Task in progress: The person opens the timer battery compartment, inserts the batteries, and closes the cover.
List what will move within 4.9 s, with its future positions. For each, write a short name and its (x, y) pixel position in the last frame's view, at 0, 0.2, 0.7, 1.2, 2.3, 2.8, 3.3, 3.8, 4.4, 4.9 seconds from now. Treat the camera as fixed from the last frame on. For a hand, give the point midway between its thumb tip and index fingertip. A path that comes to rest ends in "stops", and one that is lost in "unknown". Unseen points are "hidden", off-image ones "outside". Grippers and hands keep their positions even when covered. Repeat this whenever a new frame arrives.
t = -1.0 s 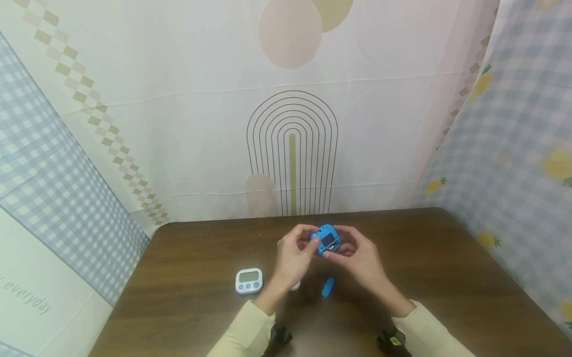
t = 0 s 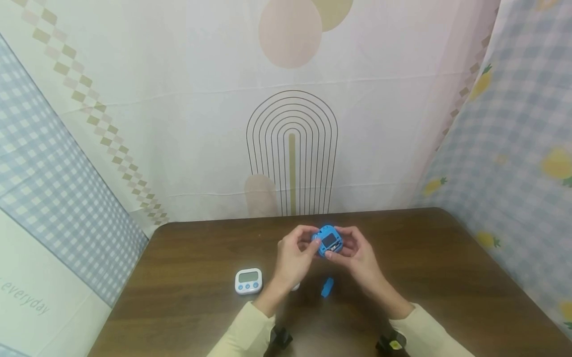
right hand: (332, 240) (333, 240) (334, 240) (332, 239) (323, 277) (325, 283) (327, 288) (329, 286) stops

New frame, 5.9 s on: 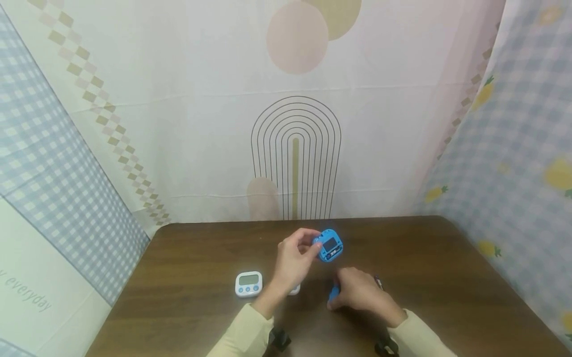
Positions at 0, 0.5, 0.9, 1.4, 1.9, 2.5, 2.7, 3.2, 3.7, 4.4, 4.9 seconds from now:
blue battery cover: (333, 294) (331, 292) (329, 293) (328, 283) (327, 274) (330, 263) (331, 258) (333, 253) stops
right hand: (334, 298) (329, 291) (328, 290) (326, 279) (326, 267) (331, 259) (333, 255) (337, 250) (337, 246) stops

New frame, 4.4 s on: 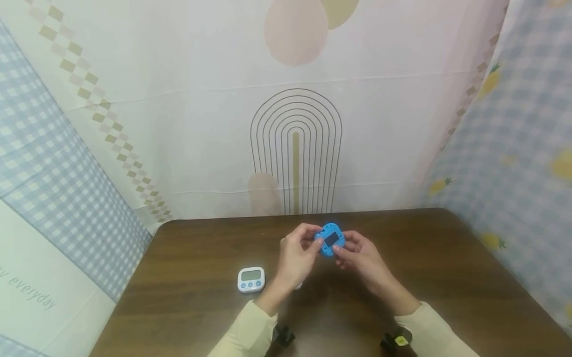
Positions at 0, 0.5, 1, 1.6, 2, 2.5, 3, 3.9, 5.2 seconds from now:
left hand: (325, 233) (324, 234) (323, 234) (324, 235) (324, 235) (324, 236) (324, 233) (329, 236) (329, 245)

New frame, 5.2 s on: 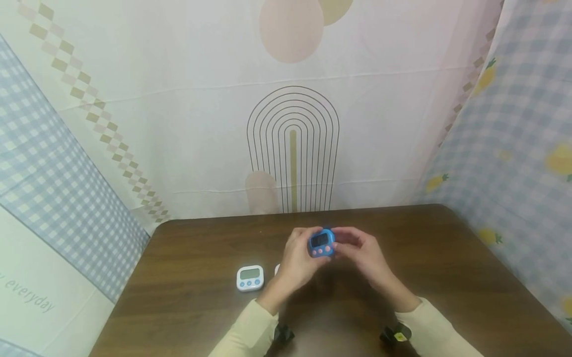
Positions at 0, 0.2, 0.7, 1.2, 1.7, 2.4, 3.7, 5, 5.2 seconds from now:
blue digital timer: (322, 243) (322, 242) (325, 242) (325, 251) (325, 259) (326, 263) (329, 270) stops
left hand: (328, 242) (326, 242) (321, 243) (321, 250) (322, 258) (323, 267) (329, 274) (306, 276) (303, 278)
right hand: (334, 237) (333, 238) (336, 239) (336, 249) (335, 254) (335, 259) (334, 265) (334, 257) (334, 257)

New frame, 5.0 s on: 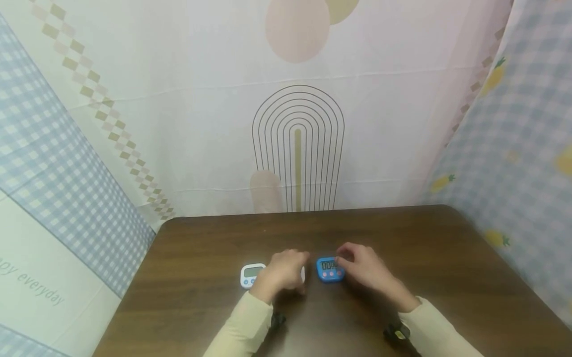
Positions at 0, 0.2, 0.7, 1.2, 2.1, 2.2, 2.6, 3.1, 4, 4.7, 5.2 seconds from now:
white digital timer: (302, 275) (302, 275) (302, 272) (308, 259) (319, 242) (320, 242) (324, 237) (327, 238) (332, 237) (333, 238) (333, 242)
left hand: (309, 275) (306, 277) (303, 277) (315, 261) (328, 243) (329, 243) (332, 240) (335, 239) (330, 234) stops
right hand: (338, 257) (338, 257) (337, 256) (338, 253) (337, 245) (336, 245) (336, 243) (337, 245) (342, 238) (335, 244) (333, 248)

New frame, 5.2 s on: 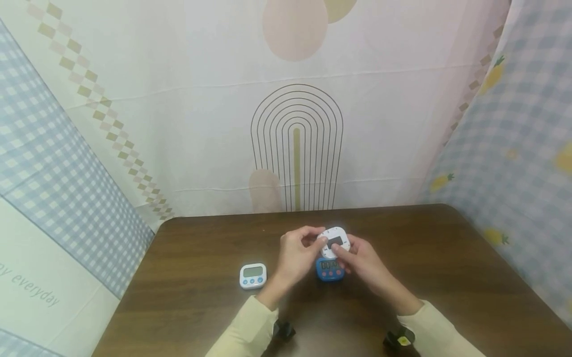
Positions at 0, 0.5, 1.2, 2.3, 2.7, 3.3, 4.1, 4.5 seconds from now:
white digital timer: (334, 242) (334, 243) (334, 242) (325, 236) stops
white battery cover: (338, 251) (338, 253) (337, 255) (339, 252) (336, 256) (328, 280) (334, 299) (335, 301)
left hand: (328, 234) (329, 235) (328, 235) (320, 229) stops
right hand: (333, 248) (333, 249) (333, 248) (337, 243) (336, 252) (334, 276) (341, 294) (344, 300)

